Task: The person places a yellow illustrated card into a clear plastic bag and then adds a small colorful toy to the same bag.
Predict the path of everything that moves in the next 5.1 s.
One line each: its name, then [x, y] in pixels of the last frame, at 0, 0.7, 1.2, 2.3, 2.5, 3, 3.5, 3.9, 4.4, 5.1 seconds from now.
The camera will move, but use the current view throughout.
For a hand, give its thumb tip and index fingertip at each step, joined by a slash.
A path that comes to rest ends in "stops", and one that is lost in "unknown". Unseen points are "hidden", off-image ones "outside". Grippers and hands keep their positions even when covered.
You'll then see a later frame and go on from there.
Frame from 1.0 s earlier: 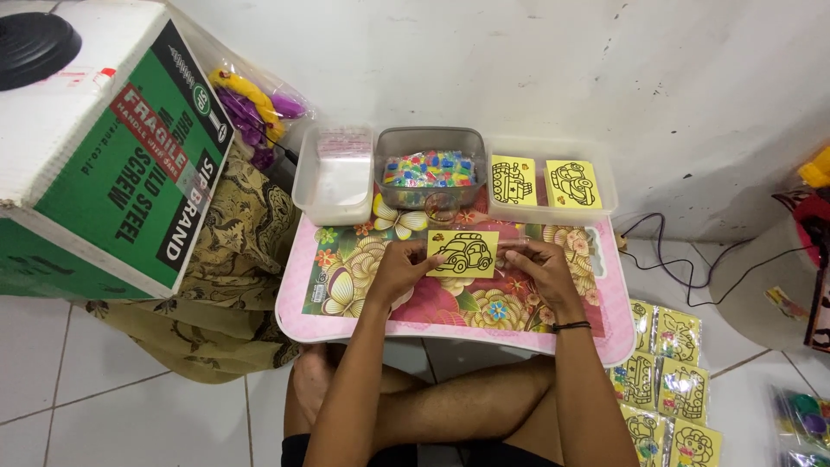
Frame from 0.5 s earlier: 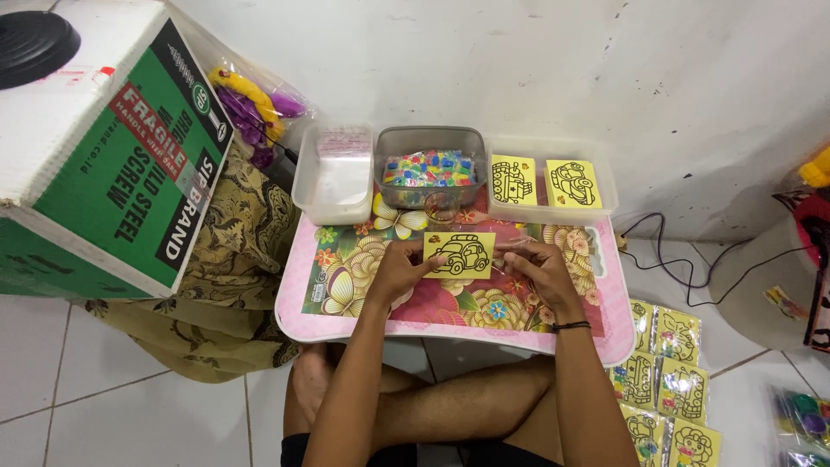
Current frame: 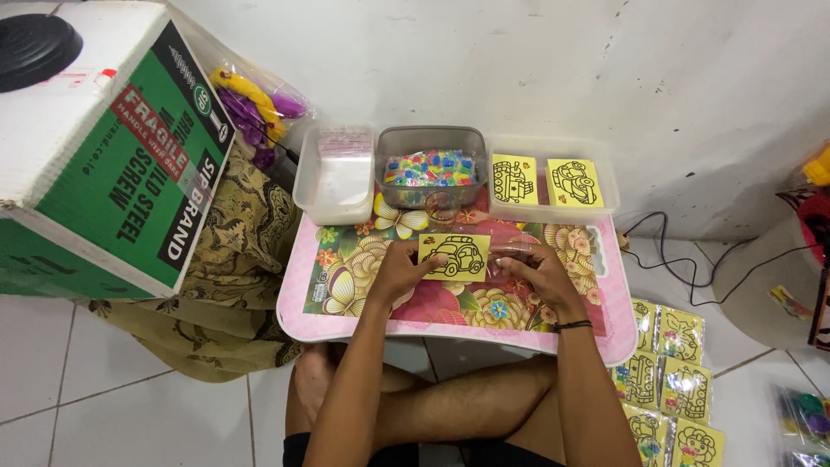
yellow card with car drawing: [453, 257] [453, 254] [459, 251] [444, 243] [447, 244] [444, 241] [445, 243] [439, 245] [435, 239] [444, 246]
clear plastic bag: [480, 258] [479, 255] [482, 252] [468, 244] [470, 244] [462, 242] [466, 242] [461, 244] [459, 240] [465, 243]
small colorful toy strip: hidden hidden hidden hidden hidden hidden [448, 162] [505, 174] [505, 250] [456, 235]
left hand: [439, 261]/[440, 262] [441, 251]/[443, 257] [439, 251]/[446, 245] [432, 239]/[431, 248] [435, 237]/[432, 248] [433, 237]/[432, 248] [434, 239]/[431, 250] [430, 241]/[426, 251] [425, 237]/[425, 247] [435, 242]/[432, 248]
right hand: [503, 261]/[495, 248] [505, 263]/[494, 249] [505, 265]/[494, 250] [505, 176]/[502, 173] [468, 166]/[466, 160] [448, 164]/[448, 154] [463, 158]/[466, 158] [523, 172]/[521, 161] [532, 246]/[528, 237] [485, 234]/[496, 231]

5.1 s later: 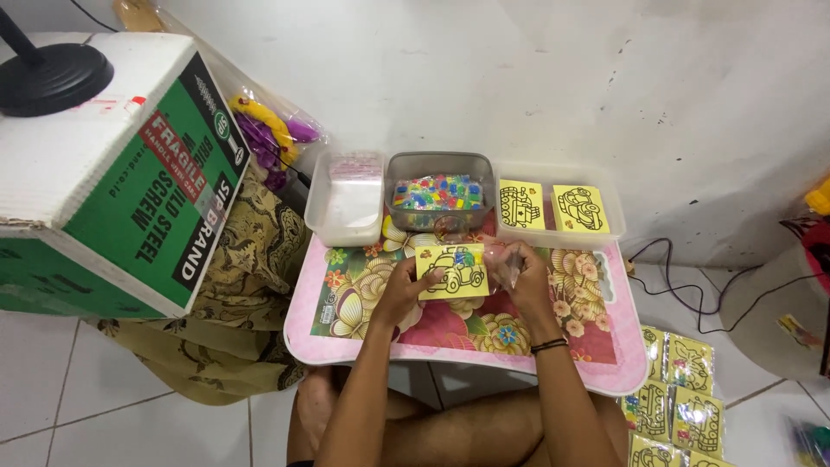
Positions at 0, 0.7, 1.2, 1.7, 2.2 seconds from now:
yellow card with car drawing: [451, 271] [455, 281] [458, 281] stops
clear plastic bag: [472, 269] [475, 283] [476, 282] [477, 285] [476, 289]
left hand: [443, 267]/[439, 273] [449, 274]/[449, 281] [455, 274]/[440, 290] [451, 273]/[426, 294] [446, 279]/[449, 273]
right hand: [492, 259]/[502, 256] [472, 274]/[479, 276] [476, 274]/[479, 274] [477, 271]/[479, 276] [472, 277]/[473, 273]

